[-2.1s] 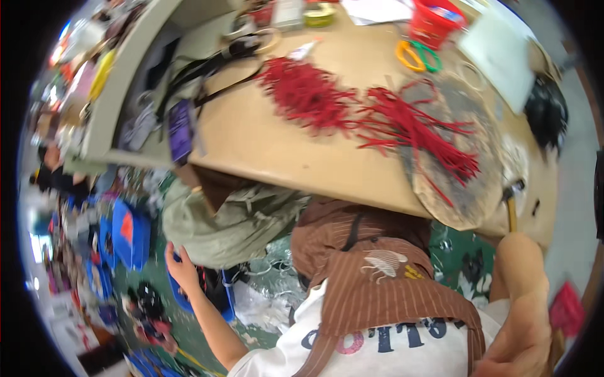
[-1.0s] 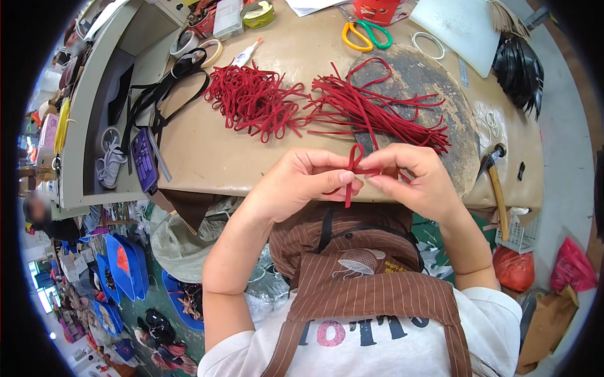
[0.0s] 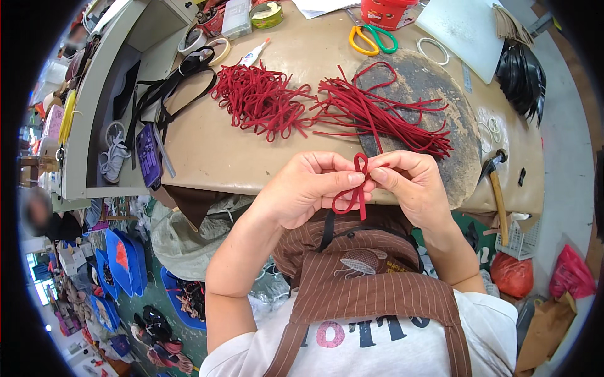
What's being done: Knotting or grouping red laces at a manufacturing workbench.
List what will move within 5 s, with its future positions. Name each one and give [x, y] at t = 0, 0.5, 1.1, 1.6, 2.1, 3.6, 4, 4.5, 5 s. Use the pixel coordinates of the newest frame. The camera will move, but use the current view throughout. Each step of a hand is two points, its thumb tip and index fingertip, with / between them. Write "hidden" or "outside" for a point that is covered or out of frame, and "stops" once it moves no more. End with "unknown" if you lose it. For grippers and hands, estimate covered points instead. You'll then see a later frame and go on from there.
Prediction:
red lace: [362, 181] [361, 188] [364, 193] [298, 142] hidden hidden hidden hidden hidden
red lace: [373, 127] [373, 127] [373, 127] [373, 127] [388, 166] [355, 161] [334, 155] [359, 187] [320, 164]
left hand: [356, 174]/[361, 175] [357, 180]/[356, 182] [360, 185]/[359, 188] [290, 121]/[291, 117] [371, 169]/[387, 155] [351, 167]/[359, 161] [321, 145]/[322, 139] [356, 182]/[360, 180] [327, 170]/[326, 150]
right hand: [377, 173]/[367, 166] [376, 174]/[368, 175] [383, 171]/[371, 176] [448, 148]/[441, 137] [396, 178]/[399, 175] [367, 171]/[361, 178] [368, 177]/[361, 170] [374, 178]/[370, 170] [351, 166]/[350, 154]

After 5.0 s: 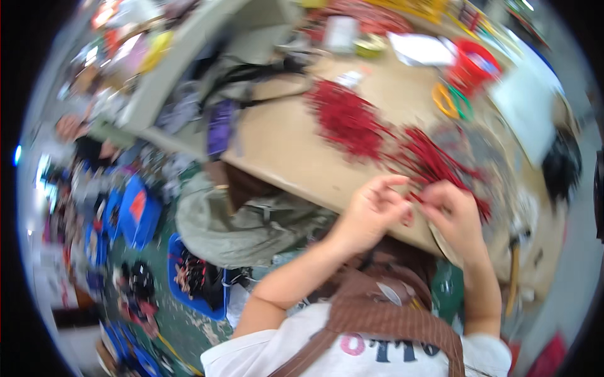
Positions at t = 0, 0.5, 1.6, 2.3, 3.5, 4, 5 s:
red lace: [413, 199] [405, 203] [414, 213] [407, 203] [429, 210] [432, 216] [432, 220]
left hand: [408, 206]/[412, 190] [403, 210]/[407, 201] [409, 216]/[411, 221] [385, 188]/[390, 187] [423, 210]/[429, 210] [424, 207]/[426, 209] [428, 213]/[428, 216]
right hand: [425, 210]/[429, 200] [414, 221]/[412, 208] [413, 221]/[426, 211] [412, 218]/[418, 221] [445, 204]/[438, 187] [443, 209]/[437, 205] [446, 208]/[437, 209]

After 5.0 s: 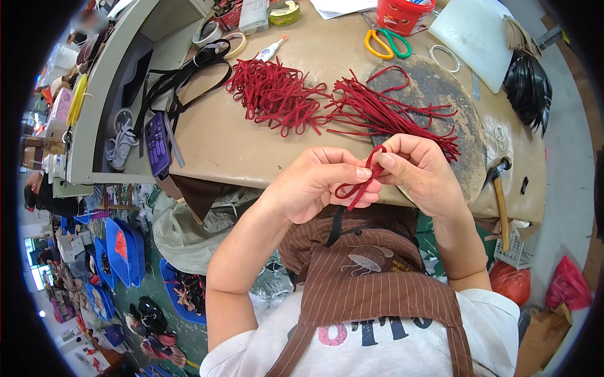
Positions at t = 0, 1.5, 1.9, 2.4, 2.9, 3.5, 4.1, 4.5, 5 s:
red lace: hidden [362, 139] [369, 153] [362, 156] [361, 149] [351, 146] [363, 167] [366, 173] [365, 158]
left hand: [364, 169]/[366, 172] [352, 145]/[356, 143] [357, 153]/[369, 156] [366, 169]/[372, 166] [355, 157]/[363, 151] [341, 148]/[351, 140] [357, 169]/[363, 164] [364, 177]/[367, 174] [355, 163]/[362, 147]
right hand: [385, 157]/[375, 161] [376, 138]/[370, 136] [371, 146]/[371, 139] [372, 170]/[364, 165] [375, 164]/[370, 165] [375, 170]/[369, 171] [383, 160]/[375, 153] [379, 160]/[367, 155] [380, 184]/[370, 169]

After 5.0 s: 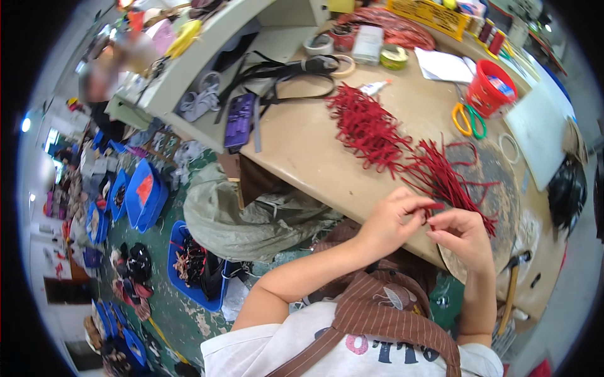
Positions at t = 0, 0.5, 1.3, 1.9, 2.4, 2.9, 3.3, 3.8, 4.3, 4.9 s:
red lace: [430, 212] [424, 201] [428, 215] [427, 202] [306, 215] [340, 231] [372, 231] [410, 226] [405, 209] [418, 211]
left hand: [420, 213]/[431, 202] [418, 209]/[419, 209] [424, 221]/[427, 221] [414, 204]/[421, 205] [291, 227]/[301, 222] [325, 229]/[331, 221] [359, 228]/[372, 227] [409, 227]/[412, 234] [388, 191]/[405, 200] [414, 206]/[419, 203]
right hand: [433, 237]/[431, 222] [422, 217]/[426, 215] [427, 226]/[437, 220] [421, 207]/[435, 196] [326, 212]/[333, 210] [349, 229]/[350, 226] [376, 225]/[373, 221] [419, 226]/[418, 223] [416, 210]/[412, 213] [426, 222]/[421, 223]

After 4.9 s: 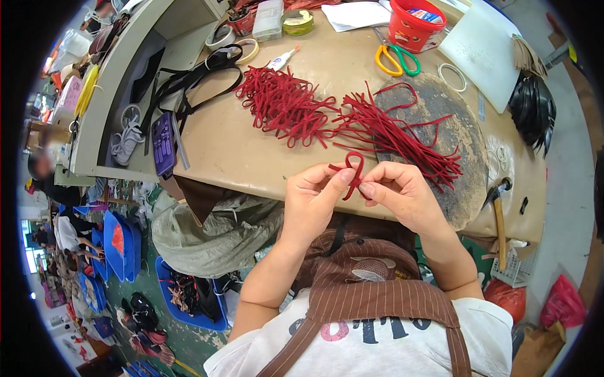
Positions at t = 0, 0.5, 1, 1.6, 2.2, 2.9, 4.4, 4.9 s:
red lace: [354, 177] [375, 195] [375, 176] [372, 187] hidden hidden hidden hidden
red lace: hidden hidden hidden hidden hidden [385, 163] [366, 175] [361, 160]
left hand: [347, 174]/[353, 168] [357, 182]/[372, 189] [367, 172]/[372, 169] [371, 184]/[372, 183] [286, 104]/[284, 93] [363, 173]/[371, 161] [363, 173]/[367, 172] [353, 164]/[363, 158]
right hand: [366, 187]/[362, 189] [393, 190]/[390, 186] [386, 180]/[379, 161] [385, 179]/[379, 177] [422, 163]/[423, 153] [407, 171]/[403, 158] [373, 161]/[367, 160] [373, 171]/[367, 168]

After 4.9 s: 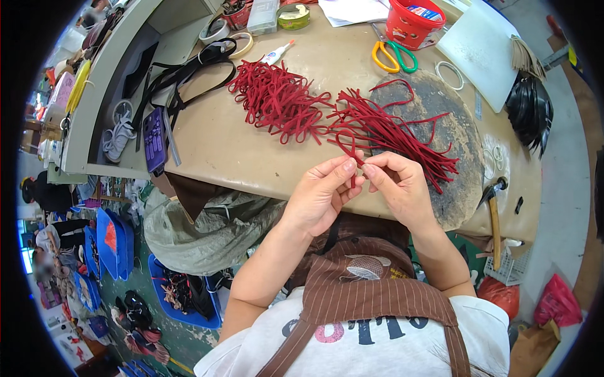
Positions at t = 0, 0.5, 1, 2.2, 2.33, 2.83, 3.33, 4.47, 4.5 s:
red lace: [356, 158] [365, 164] [364, 189] [343, 175] [343, 175] [350, 182] [356, 186] [359, 178] [358, 178]
left hand: [347, 162]/[357, 156] [353, 170]/[355, 166] [362, 194]/[364, 192] [341, 176]/[347, 179] [342, 175]/[349, 180] [346, 187]/[351, 188] [347, 188]/[351, 186] [348, 173]/[357, 172] [349, 173]/[358, 173]
right hand: [368, 171]/[361, 167] [384, 178]/[386, 173] [375, 176]/[373, 169] [353, 192]/[355, 187] [349, 192]/[354, 190] [359, 195]/[368, 190] [358, 201]/[373, 187] [365, 195]/[367, 189] [365, 194]/[367, 188]

